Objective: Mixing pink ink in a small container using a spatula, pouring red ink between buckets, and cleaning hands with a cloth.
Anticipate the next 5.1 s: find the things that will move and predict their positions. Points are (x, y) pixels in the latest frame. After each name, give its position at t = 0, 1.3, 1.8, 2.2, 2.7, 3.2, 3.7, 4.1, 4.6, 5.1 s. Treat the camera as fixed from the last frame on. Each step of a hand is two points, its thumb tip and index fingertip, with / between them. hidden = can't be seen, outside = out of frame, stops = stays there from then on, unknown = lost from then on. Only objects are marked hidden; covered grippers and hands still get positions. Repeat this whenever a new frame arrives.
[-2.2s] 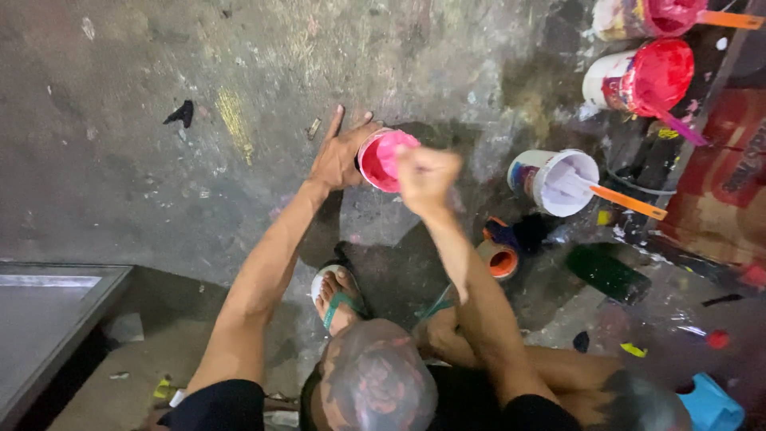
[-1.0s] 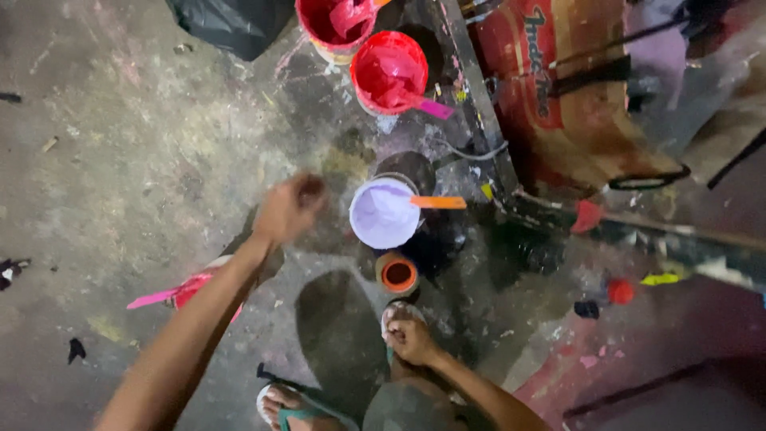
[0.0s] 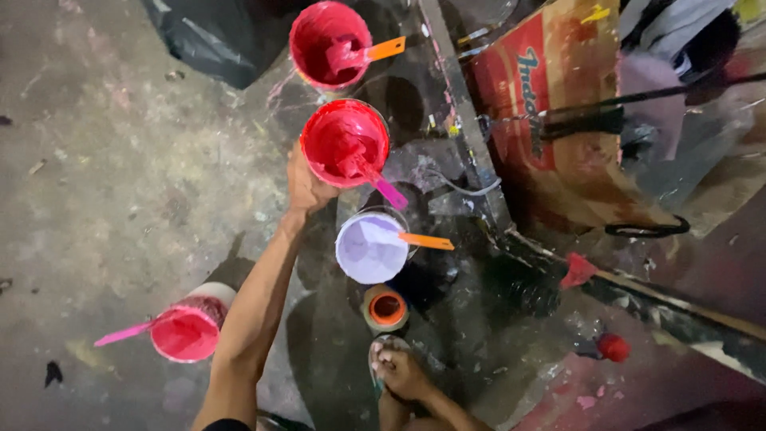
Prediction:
white bucket of red ink: (345, 144) (221, 423) (226, 398) outside outside outside outside outside outside outside
magenta spatula coated in red ink: (375, 180) (332, 276) (351, 288) (383, 228) (330, 234) (170, 277) (198, 284) (225, 290) (200, 249) (166, 312)
left hand: (338, 173)/(325, 129) (218, 410)/(141, 339) (213, 353)/(117, 339) (163, 402)/outside outside unknown
right hand: (375, 362)/(385, 375) outside outside outside (300, 381)/(361, 425) outside outside outside outside outside

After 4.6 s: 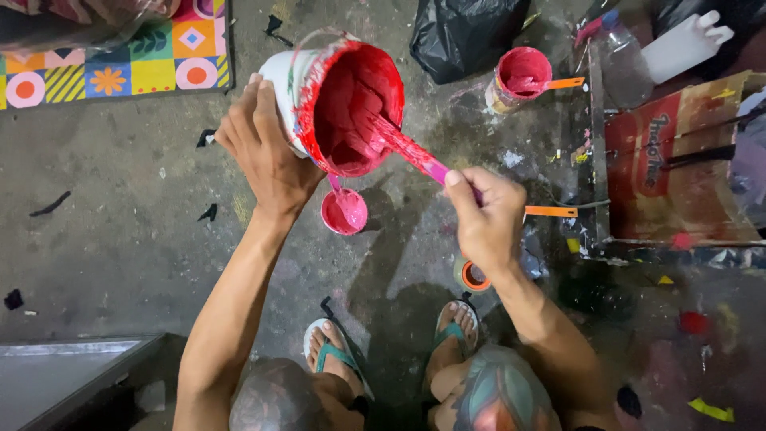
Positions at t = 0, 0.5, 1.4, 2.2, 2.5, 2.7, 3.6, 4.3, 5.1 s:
white bucket of red ink: (335, 105) (348, 101) (358, 101) (377, 132) (370, 144) (370, 135) (289, 181) (242, 244) (238, 249)
magenta spatula coated in red ink: (407, 147) (391, 164) (424, 219) (466, 208) (465, 180) (469, 171) (385, 211) (402, 228) (392, 233)
left hand: (350, 131)/(267, 86) (365, 153)/(282, 86) (368, 139)/(286, 77) (374, 161)/(307, 86) (362, 161)/(311, 104) (348, 145)/(308, 102) (328, 225)/(257, 179) (281, 272)/(232, 268) (285, 277)/(233, 267)
right hand: (453, 173)/(447, 198) (430, 208)/(449, 220) (472, 285)/(498, 285) (565, 275)/(584, 259) (552, 201)/(569, 243) (536, 190)/(544, 201) (429, 229)/(452, 252) (427, 241)/(431, 247) (405, 251)/(414, 256)

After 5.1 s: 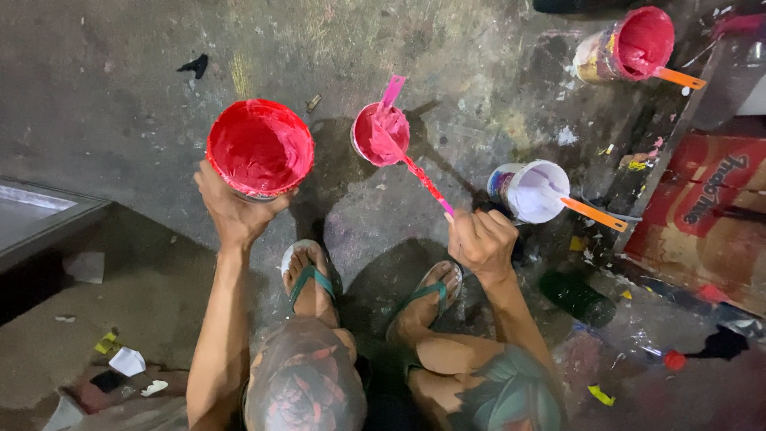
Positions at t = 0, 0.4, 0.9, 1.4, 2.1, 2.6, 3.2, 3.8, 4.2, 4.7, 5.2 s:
white bucket of red ink: (260, 150) (266, 157) (302, 165) (465, 172) (538, 92) (547, 92) stops
magenta spatula coated in red ink: (418, 172) (423, 175) (444, 175) (486, 216) (590, 79) stops
small grey-blue cloth: hidden hidden hidden hidden (533, 251) (532, 248) (560, 305) (627, 310) (643, 307) (651, 324) (534, 288)
left hand: (298, 194)/(232, 160) (297, 197)/(233, 163) (328, 205)/(269, 165) (465, 208)/(452, 152) (522, 132)/(530, 83) (466, 187)/(467, 154) (547, 295)/(587, 286) (536, 320)/(627, 283) (576, 329)/(648, 272) (556, 356)/(675, 259) (441, 309)/(513, 228)
right hand: (451, 211)/(456, 218) (463, 222)/(467, 225) (492, 239)/(495, 236) (602, 265)/(602, 286) (495, 302)/(494, 301) (521, 256)/(519, 263) (548, 316)/(552, 315) (599, 306)/(609, 296) (604, 312)/(612, 294) (627, 328)/(626, 316) (541, 290)/(541, 285)

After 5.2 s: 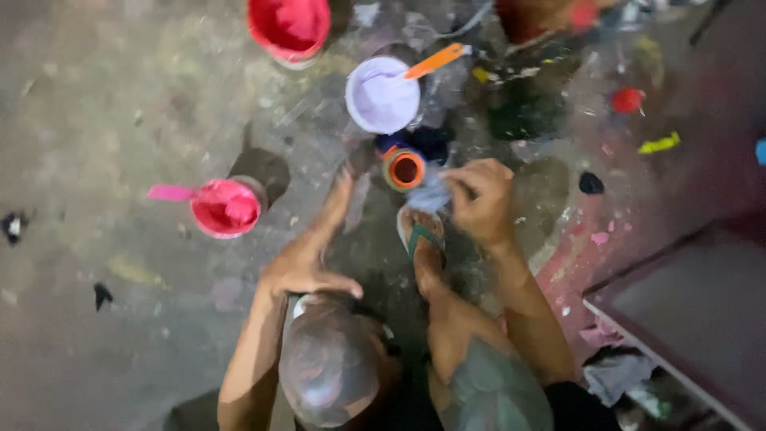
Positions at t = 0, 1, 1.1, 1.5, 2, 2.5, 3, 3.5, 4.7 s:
small white tub of pink ink: (229, 206) (255, 194) (258, 189) (267, 193) (257, 193) stops
light pink spatula: (181, 194) (171, 210) (180, 221) (188, 203) (183, 217) (178, 232) (197, 210) (205, 206) (191, 213)
left hand: (365, 297)/(350, 181) (268, 196)/(225, 194) (271, 199)/(229, 194) (276, 199)/(239, 193) (260, 199)/(225, 192) (262, 200)/(222, 197) (268, 198)/(222, 194) (256, 198)/(222, 196) (261, 197)/(226, 196)
right hand: (448, 178)/(442, 176) (157, 195)/(202, 203) (183, 221)/(233, 238) (158, 159)/(212, 191) (182, 160)/(168, 149) (163, 215)/(211, 238) (198, 212)/(232, 231) (205, 209)/(241, 219) (186, 207)/(234, 222)

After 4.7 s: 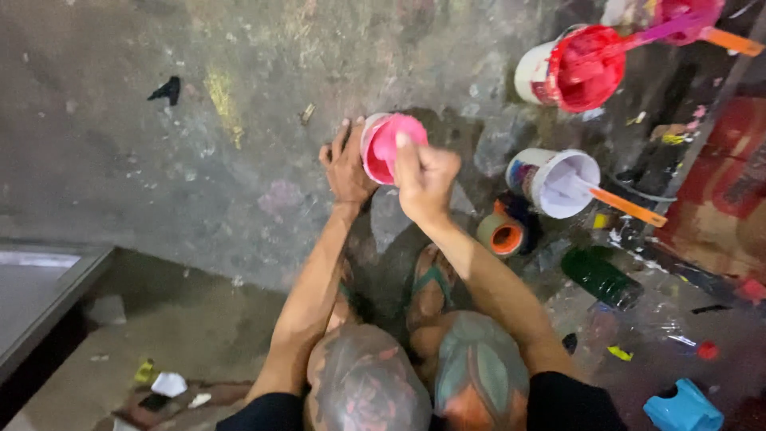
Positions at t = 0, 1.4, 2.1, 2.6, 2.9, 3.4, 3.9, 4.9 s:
small white tub of pink ink: (391, 147) (390, 158) (398, 148) (396, 148) (397, 148) (393, 156) (386, 157) (384, 166)
light pink spatula: (394, 144) hidden hidden hidden hidden (388, 163) (402, 134) (371, 169)
left hand: (391, 154)/(366, 123) (396, 168)/(368, 134) (388, 166)/(372, 133) (387, 170)/(371, 128) (394, 172)/(372, 129) (383, 169)/(370, 139) (373, 162)/(358, 133) (369, 178)/(371, 133)
right hand: (401, 138)/(415, 185) (411, 111)/(413, 149) (402, 150)/(400, 166) (408, 102)/(413, 132) (414, 109)/(420, 139) (382, 193)/(406, 197) (436, 102)/(430, 137) (352, 167)/(400, 161)

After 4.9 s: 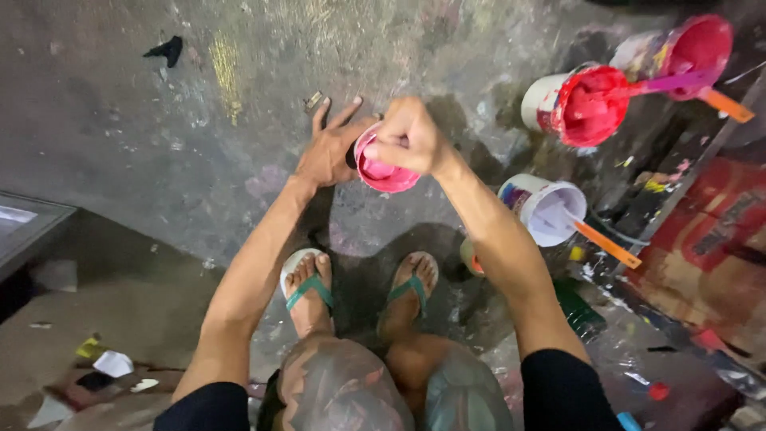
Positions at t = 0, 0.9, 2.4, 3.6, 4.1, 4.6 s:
small white tub of pink ink: (385, 159) (402, 141) (399, 145) (398, 145) (400, 148) (415, 175)
light pink spatula: (381, 160) (396, 147) (416, 133) (412, 135) (420, 133) (439, 154)
left hand: (369, 170)/(378, 124) (395, 147)/(377, 113) (393, 149)/(368, 119) (385, 145)/(372, 119) (388, 152)/(374, 125) (376, 194)/(369, 175)
right hand: (362, 156)/(411, 156) (399, 139)/(415, 178) (448, 53)/(453, 105) (430, 64)/(433, 109) (440, 59)/(442, 103) (473, 112)/(482, 151)

